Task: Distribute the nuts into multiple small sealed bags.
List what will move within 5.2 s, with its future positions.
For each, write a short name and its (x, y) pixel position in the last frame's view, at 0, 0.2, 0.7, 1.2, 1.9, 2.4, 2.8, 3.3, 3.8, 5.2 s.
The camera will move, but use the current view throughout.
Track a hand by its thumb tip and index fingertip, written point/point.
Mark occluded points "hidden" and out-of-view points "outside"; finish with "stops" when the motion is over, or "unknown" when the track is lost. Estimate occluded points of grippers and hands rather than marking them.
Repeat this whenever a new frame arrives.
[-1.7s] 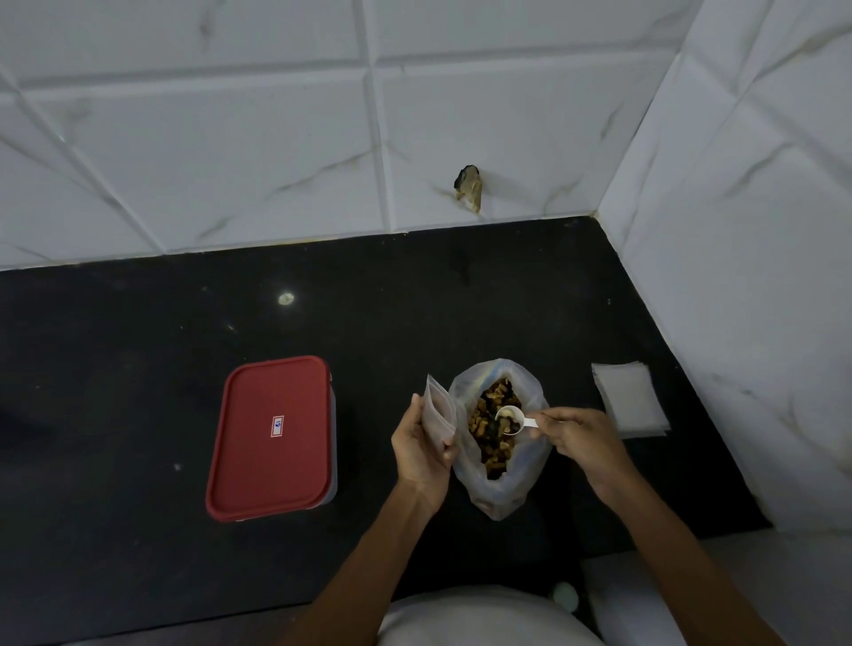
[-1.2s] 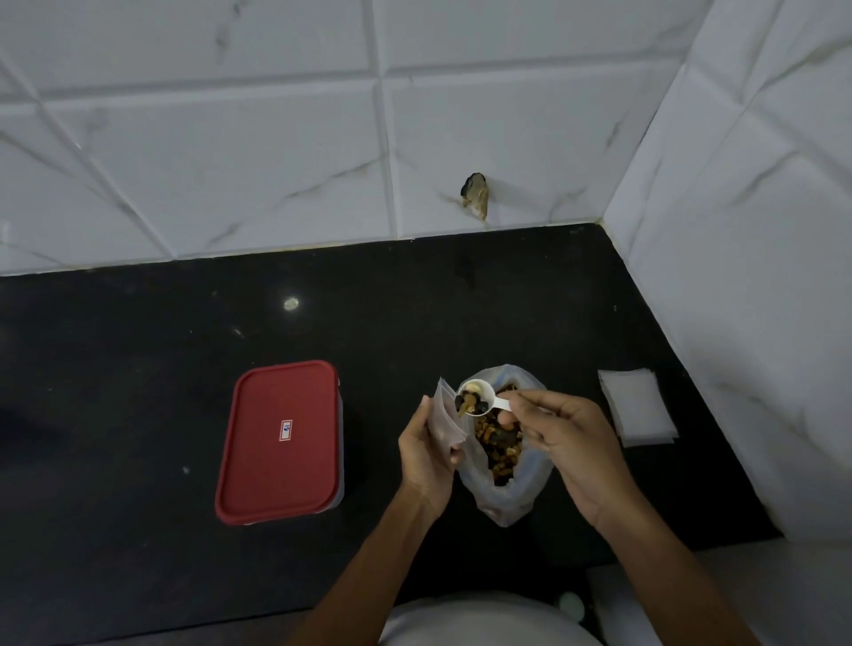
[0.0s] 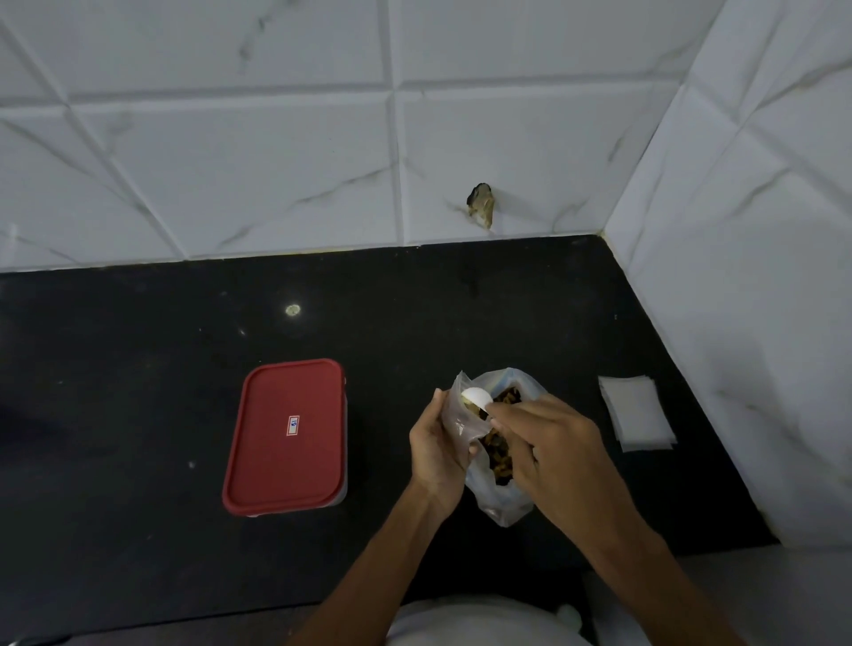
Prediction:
white plastic measuring spoon: (482, 402) (485, 404) (540, 400) (511, 430) (510, 433) (502, 403) (486, 411) (473, 411) (476, 393) hidden
small clear zip bag: (461, 417) (463, 418) (452, 422) (450, 426) (450, 427) (453, 423) (453, 424) (458, 419) (462, 409) (444, 392)
left hand: (450, 388)/(482, 400) (453, 392)/(487, 400) (438, 402)/(468, 402) (437, 410)/(464, 413) (438, 407)/(464, 413) (439, 404)/(463, 405) (439, 400)/(465, 402) (447, 395)/(473, 406) (451, 386)/(484, 394) (427, 380)/(442, 385)
right hand: (504, 425)/(499, 430) (506, 434)/(496, 421) (553, 409)/(547, 395) (518, 431)/(511, 423) (526, 434)/(516, 434) (526, 409)/(515, 407) (503, 414)/(494, 409) (488, 424)/(481, 424) (507, 419)/(491, 409) (469, 405)/(465, 392)

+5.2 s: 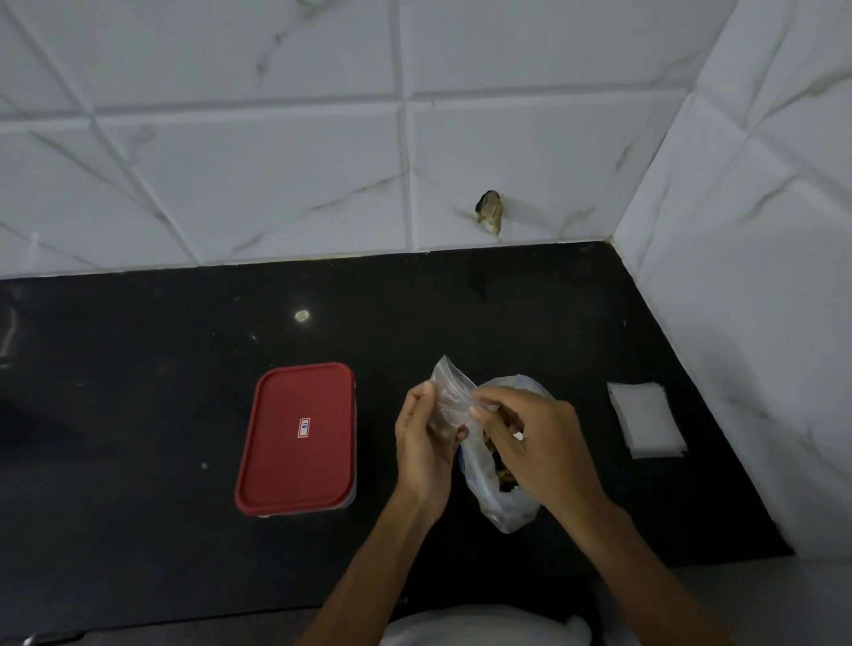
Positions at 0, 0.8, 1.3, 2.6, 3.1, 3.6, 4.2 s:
small clear zip bag: (453, 396) (456, 379) (455, 378) (454, 383) (454, 384) (450, 387) (428, 353)
left hand: (436, 384)/(451, 390) (438, 352)/(448, 358) (455, 354)/(459, 351) (440, 360)/(446, 362) (427, 357)/(445, 362) (445, 364)/(449, 364) (403, 344)/(414, 344)
right hand: (478, 409)/(474, 396) (475, 351)/(483, 323) (474, 348)/(488, 321) (470, 353)/(468, 354) (478, 352)/(472, 357) (462, 358)/(456, 361) (440, 336)/(439, 341)

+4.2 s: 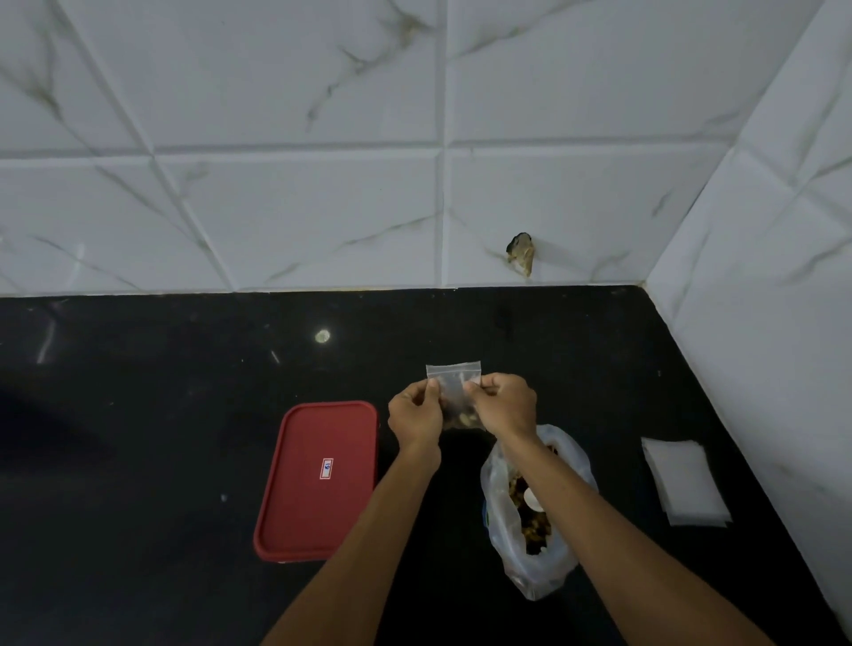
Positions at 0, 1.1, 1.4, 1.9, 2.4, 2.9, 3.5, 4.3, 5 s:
small clear zip bag: hidden hidden hidden (681, 473) (693, 463) (618, 428) (494, 461) (438, 467) (473, 463)
left hand: (430, 384)/(442, 386) (490, 386)/(483, 369) (645, 456)/(647, 435) (672, 490)/(686, 491) (685, 476)/(685, 481) (583, 435)/(593, 441) (483, 455)/(482, 455) (437, 463)/(444, 459) (460, 457)/(454, 462)
right hand: (469, 380)/(468, 384) (532, 394)/(532, 379) (669, 464)/(668, 448) (692, 496)/(707, 479) (708, 477)/(723, 459) (696, 433)/(681, 429) (517, 457)/(514, 455) (437, 473)/(433, 470) (469, 464)/(483, 450)

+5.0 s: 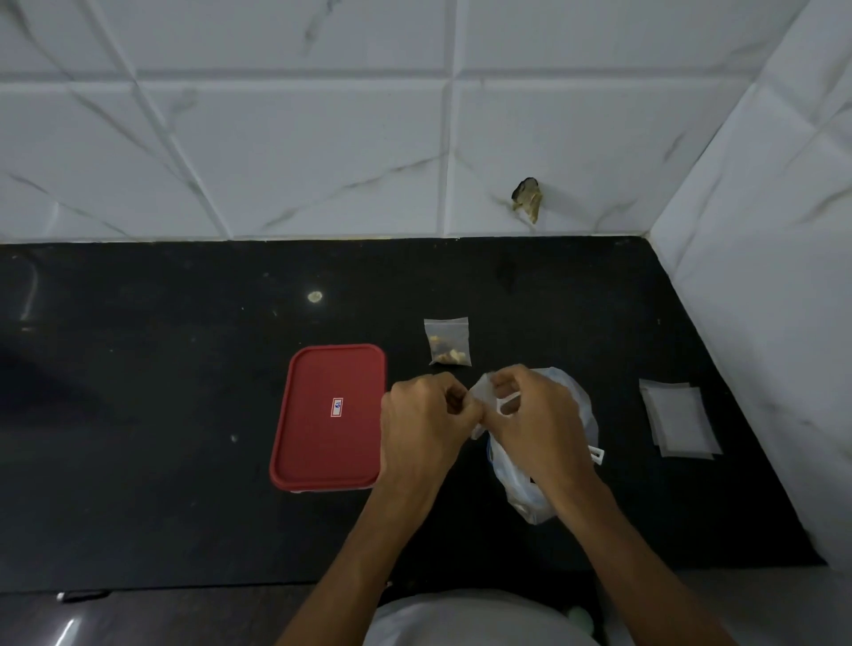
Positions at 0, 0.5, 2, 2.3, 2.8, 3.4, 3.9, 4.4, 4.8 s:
white plastic measuring spoon: (595, 454) (595, 454) (549, 437) (554, 409) (531, 407) (538, 430) (533, 437) (559, 414) (534, 409)
small clear zip bag: (483, 400) (495, 382) (490, 415) (495, 416) (493, 415) (489, 416) stops
left hand: (470, 394)/(465, 398) (449, 358)/(455, 352) (484, 396)/(512, 396) (486, 395)/(514, 396) (483, 392)/(514, 395) (481, 396)/(505, 397) (484, 396)/(509, 400) (483, 399)/(502, 402) (485, 399)/(501, 398)
right hand: (479, 401)/(493, 387) (509, 377)/(510, 367) (551, 438)/(555, 432) (559, 411)/(562, 404) (533, 451)/(530, 424) (547, 434)/(537, 435) (544, 434)/(536, 431) (578, 416)/(568, 409) (553, 413)/(546, 403)

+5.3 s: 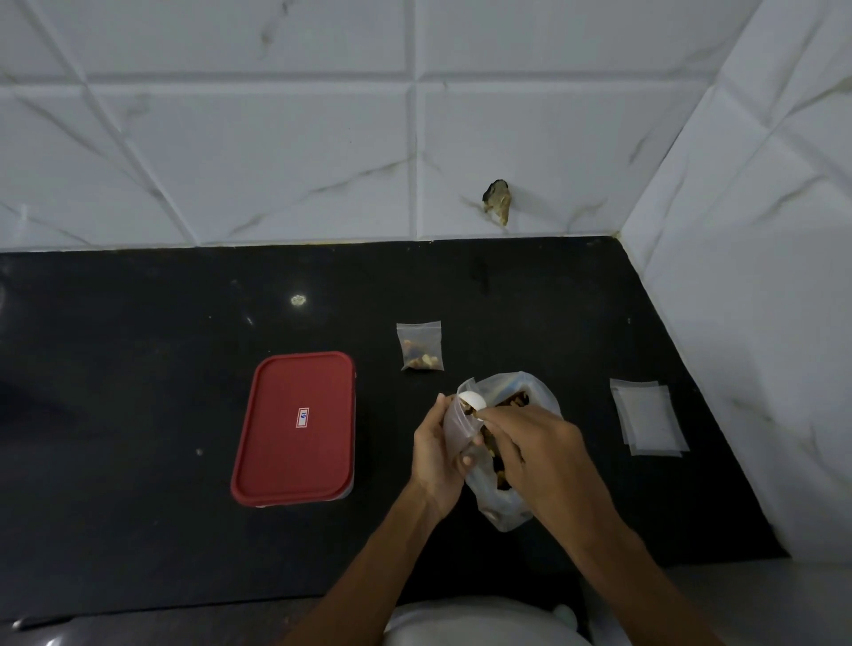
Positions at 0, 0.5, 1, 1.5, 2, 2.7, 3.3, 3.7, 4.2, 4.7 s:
white plastic measuring spoon: (474, 402) (468, 402) (531, 428) (500, 425) (500, 441) (483, 414) (463, 418) (540, 423) (519, 405) (509, 435)
left hand: (451, 395)/(481, 407) (458, 400)/(481, 404) (450, 407)/(468, 408) (448, 406)/(471, 417) (448, 405)/(472, 413) (445, 405)/(471, 400) (449, 409)/(477, 415) (442, 413)/(465, 415) (447, 408)/(473, 413) (450, 407)/(475, 414)
right hand: (504, 429)/(485, 423) (484, 448)/(479, 443) (544, 439)/(537, 426) (520, 443)/(505, 436) (515, 441)/(503, 434) (505, 426)/(490, 410) (476, 459)/(473, 439) (553, 431)/(552, 421) (519, 457)/(519, 425) (525, 444)/(513, 432)

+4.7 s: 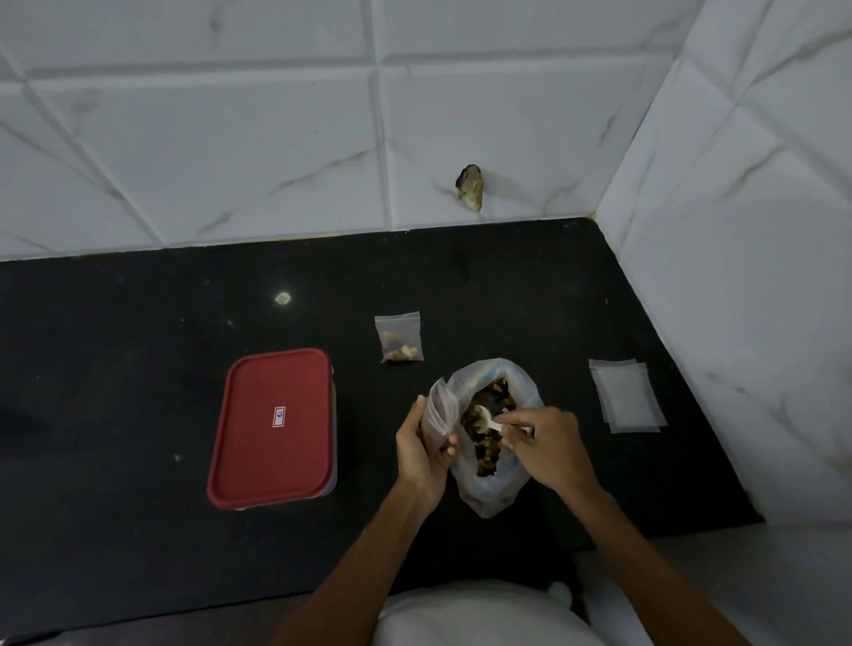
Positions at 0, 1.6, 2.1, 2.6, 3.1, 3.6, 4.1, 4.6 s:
white plastic measuring spoon: (489, 421) (433, 410) (503, 429) (487, 421) (487, 421) (487, 421) (487, 421) hidden
small clear zip bag: (439, 417) (425, 427) (415, 423) (418, 411) (427, 405) (432, 397) (447, 382) (462, 382)
left hand: (429, 397)/(454, 402) (414, 404)/(443, 409) (406, 406)/(427, 406) (409, 394)/(426, 399) (404, 390)/(417, 400) (416, 379)/(420, 366) (440, 354)/(447, 357) (460, 350)/(465, 353)
right hand: (506, 429)/(494, 417) (481, 450)/(458, 425) (516, 443)/(516, 429) (425, 431)/(432, 415) (455, 412)/(455, 409) (466, 379)/(452, 381) (463, 361)/(458, 359) (473, 348)/(463, 357)

